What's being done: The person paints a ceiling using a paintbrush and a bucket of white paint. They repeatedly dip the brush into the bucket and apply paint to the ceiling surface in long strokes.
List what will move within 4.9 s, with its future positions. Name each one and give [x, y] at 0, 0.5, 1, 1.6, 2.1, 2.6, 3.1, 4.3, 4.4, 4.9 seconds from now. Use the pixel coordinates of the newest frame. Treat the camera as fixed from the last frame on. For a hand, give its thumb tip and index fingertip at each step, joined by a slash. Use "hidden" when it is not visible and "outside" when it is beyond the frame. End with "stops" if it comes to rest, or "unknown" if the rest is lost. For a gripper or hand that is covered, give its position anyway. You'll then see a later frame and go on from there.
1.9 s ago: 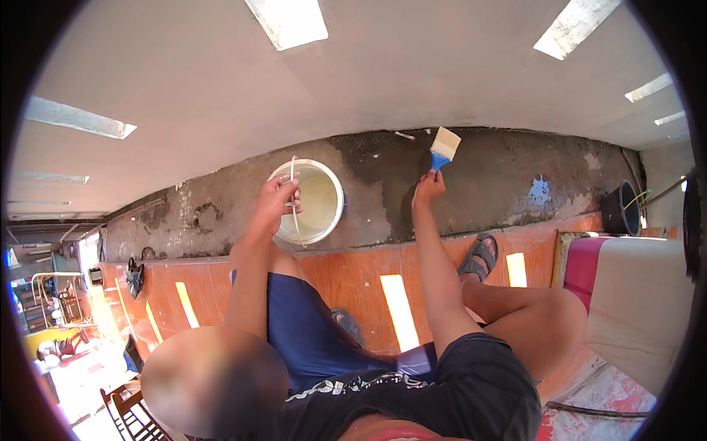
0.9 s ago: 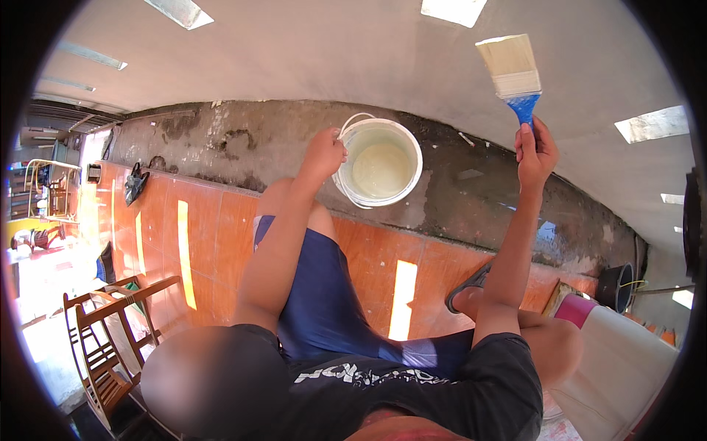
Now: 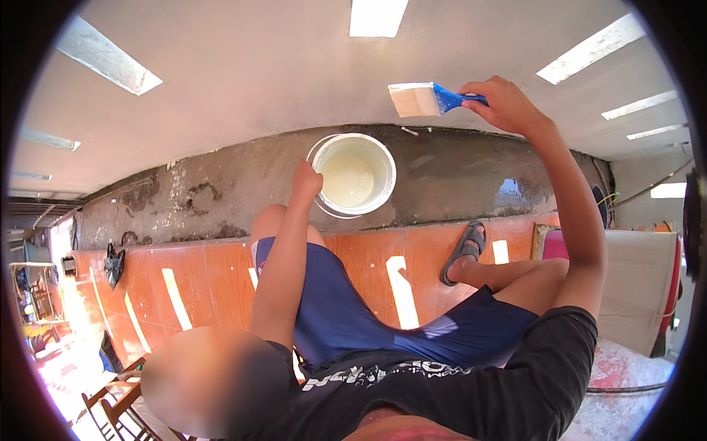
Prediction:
blue-handled paintbrush: [435, 99] [408, 146] [358, 173] [356, 178] [366, 164] [385, 174] [447, 144] [465, 139] [461, 147] [518, 97]
left hand: [316, 175]/[307, 165] [325, 170]/[318, 160] [316, 169]/[313, 159] [319, 167]/[316, 156] [329, 174]/[322, 162] [332, 178]/[323, 170] [324, 178]/[313, 163] [311, 177]/[306, 163] stops
right hand: [469, 103]/[465, 96] [431, 139]/[434, 137] [363, 162]/[364, 164] [357, 166]/[356, 164] [392, 157]/[382, 154] [408, 168]/[393, 167] [459, 168]/[454, 160] [468, 153]/[467, 152] [464, 159]/[463, 159] [512, 122]/[512, 119]

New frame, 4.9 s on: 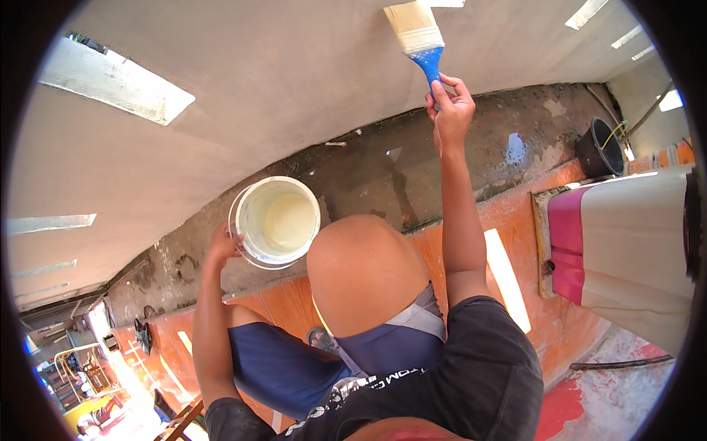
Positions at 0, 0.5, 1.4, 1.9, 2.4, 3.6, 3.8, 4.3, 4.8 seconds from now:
blue-handled paintbrush: [424, 51] [387, 130] [373, 92] [364, 144] [354, 127] [329, 140] [321, 126] [318, 153] [331, 153]
right hand: [430, 88]/[430, 84] [393, 140]/[393, 142] [383, 119]/[383, 115] [370, 154]/[370, 153] [361, 148]/[362, 146] [336, 155]/[337, 154] [331, 154]/[332, 150] [326, 165]/[329, 164] [337, 169]/[341, 168]

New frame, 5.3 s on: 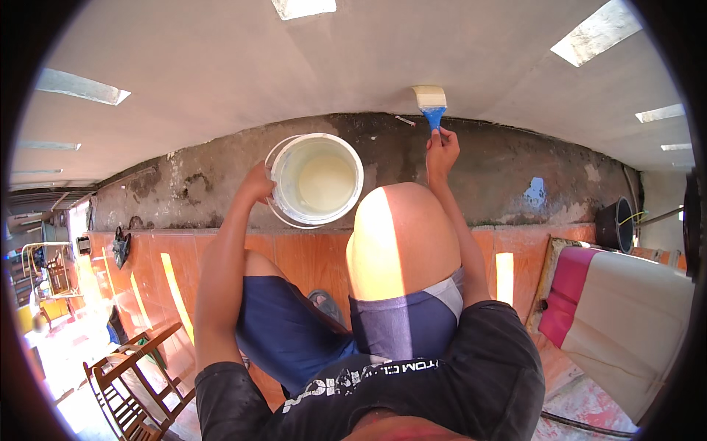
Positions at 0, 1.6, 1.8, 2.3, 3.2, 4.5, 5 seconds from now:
blue-handled paintbrush: [433, 108] [532, 50] [575, 28] [471, 113] [335, 171] [334, 167] [339, 181]
left hand: [273, 184]/[271, 169] [270, 178]/[273, 167] [271, 178]/[277, 169] [276, 170]/[280, 163] [287, 169]/[288, 165] [289, 167]/[289, 168] [288, 168]/[290, 161]
right hand: [433, 132]/[434, 133] [544, 78]/[542, 74] [579, 62]/[581, 61] [475, 126]/[478, 126] [340, 158]/[343, 160] [348, 165]/[349, 163] [350, 184]/[352, 180]

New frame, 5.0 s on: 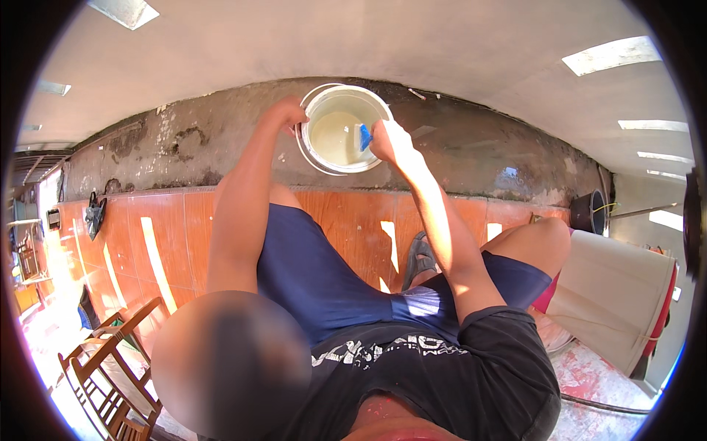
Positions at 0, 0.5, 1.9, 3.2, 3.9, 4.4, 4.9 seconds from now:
blue-handled paintbrush: [361, 138] [356, 139] [426, 111] [414, 78] [398, 67] [415, 106] [449, 102]
right hand: [373, 142]/[374, 139] [371, 141]/[375, 138] [426, 120]/[427, 119] [410, 99]/[409, 97] [401, 88]/[398, 86] [414, 117]/[412, 117] [446, 118]/[446, 118]

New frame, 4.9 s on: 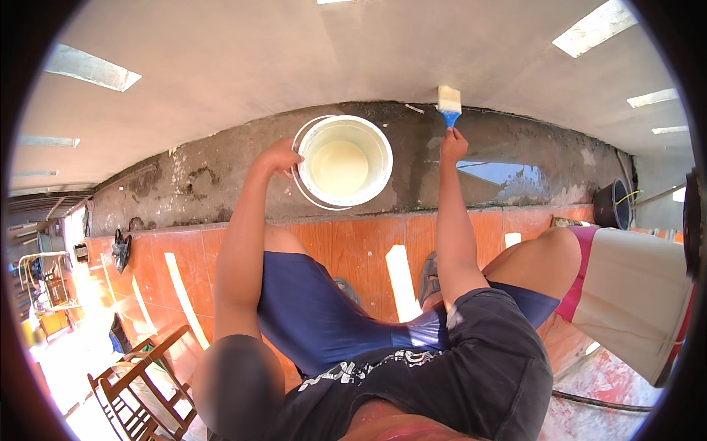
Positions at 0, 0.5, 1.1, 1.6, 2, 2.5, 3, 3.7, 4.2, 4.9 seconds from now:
white paint bucket: [345, 161] [343, 161] [344, 160] [343, 159] [342, 160] [322, 162] [335, 149] [384, 152] hidden hidden
blue-handled paintbrush: [450, 111] [460, 85] [443, 121] [475, 42] [434, 73] hidden [545, 78] hidden hidden hidden
left hand: [301, 160]/[301, 156] [299, 159]/[299, 156] [300, 159]/[301, 156] [298, 154]/[300, 154] [296, 157]/[296, 159] [314, 140]/[313, 145] [324, 128]/[320, 133] [426, 106]/[398, 130] unknown
right hand: [448, 129]/[449, 128] [460, 104]/[457, 103] [449, 124]/[448, 127] [473, 73]/[467, 72] [438, 86]/[433, 90] [621, 42]/[608, 32] [551, 87]/[543, 86] unknown

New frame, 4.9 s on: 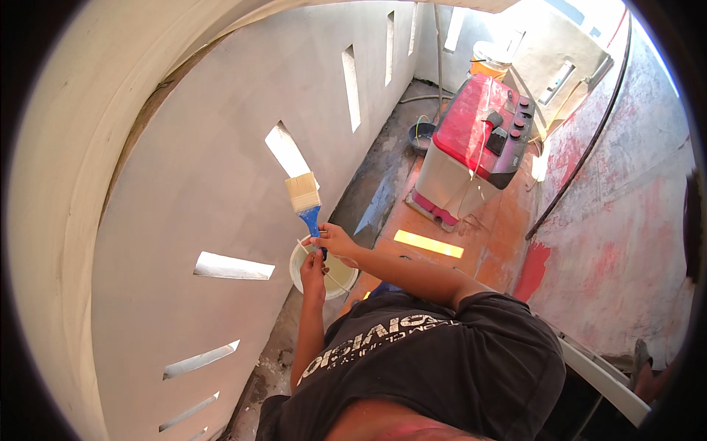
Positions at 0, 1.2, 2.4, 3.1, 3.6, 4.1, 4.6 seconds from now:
white paint bucket: [324, 268] [333, 212] [314, 249] [320, 259] [341, 238] [348, 212] [353, 200]
blue-handled paintbrush: [308, 208] [342, 154] [325, 251] [336, 238] [355, 215] [366, 194] [354, 149]
left hand: [316, 251]/[323, 254] [321, 205]/[320, 202] [287, 237]/[294, 228] [301, 241]/[306, 239] [319, 226]/[324, 226] [331, 205]/[333, 203] [332, 200]/[338, 203]
right hand: [312, 241]/[310, 234] [360, 130]/[356, 127] [317, 244]/[317, 242] [335, 219]/[334, 215] [363, 199]/[357, 198] [377, 177]/[373, 178] [377, 142]/[373, 145]

